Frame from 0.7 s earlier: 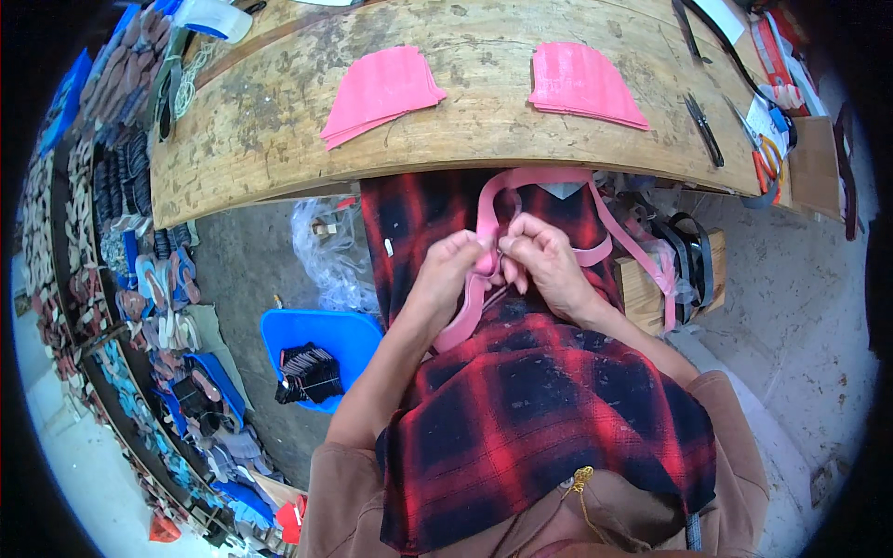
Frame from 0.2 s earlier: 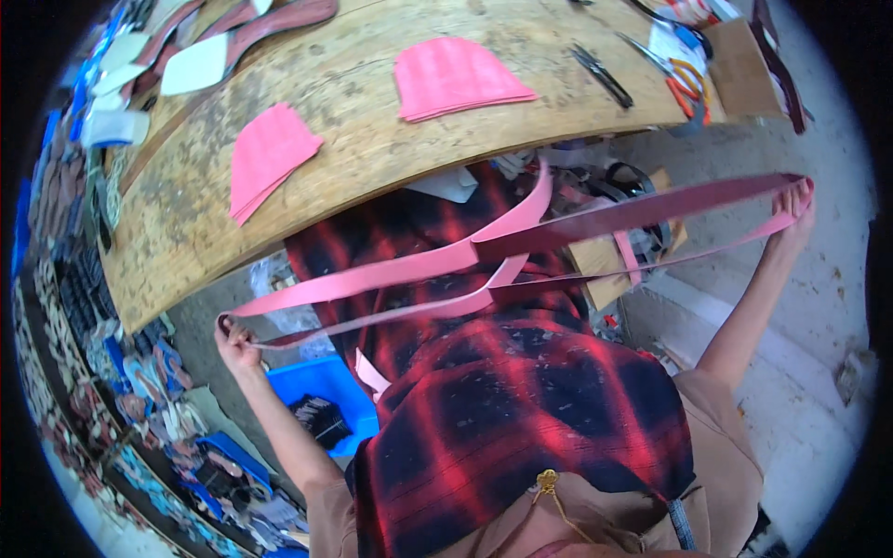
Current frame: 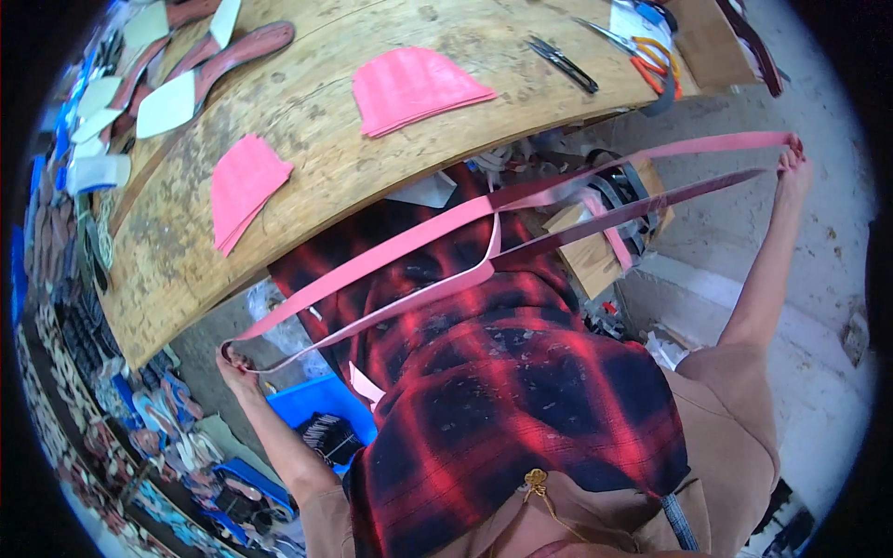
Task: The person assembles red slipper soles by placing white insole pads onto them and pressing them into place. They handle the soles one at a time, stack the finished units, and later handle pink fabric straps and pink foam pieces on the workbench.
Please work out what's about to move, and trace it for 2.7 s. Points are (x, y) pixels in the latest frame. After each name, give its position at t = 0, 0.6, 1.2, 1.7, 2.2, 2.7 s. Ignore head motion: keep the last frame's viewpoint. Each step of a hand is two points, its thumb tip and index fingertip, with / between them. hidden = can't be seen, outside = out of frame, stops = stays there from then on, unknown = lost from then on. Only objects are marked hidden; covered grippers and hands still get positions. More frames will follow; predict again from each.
long pink strap: (349, 272) (396, 247) (363, 235) (551, 188) (566, 149) (552, 148)
pink strip with dark red back: (684, 146) (722, 196) (687, 214) (635, 239) (622, 210) (622, 210)
black strap: (667, 86) (667, 86) (667, 86) (667, 86) outside outside
left hand: (213, 345)/(226, 341) (544, 236)/(549, 176) (514, 204)/(490, 175) (560, 202)/(554, 186) (574, 163)/(571, 165) (557, 144)/(565, 157)
right hand: (802, 149)/(796, 138) (847, 209)/(845, 211) unknown

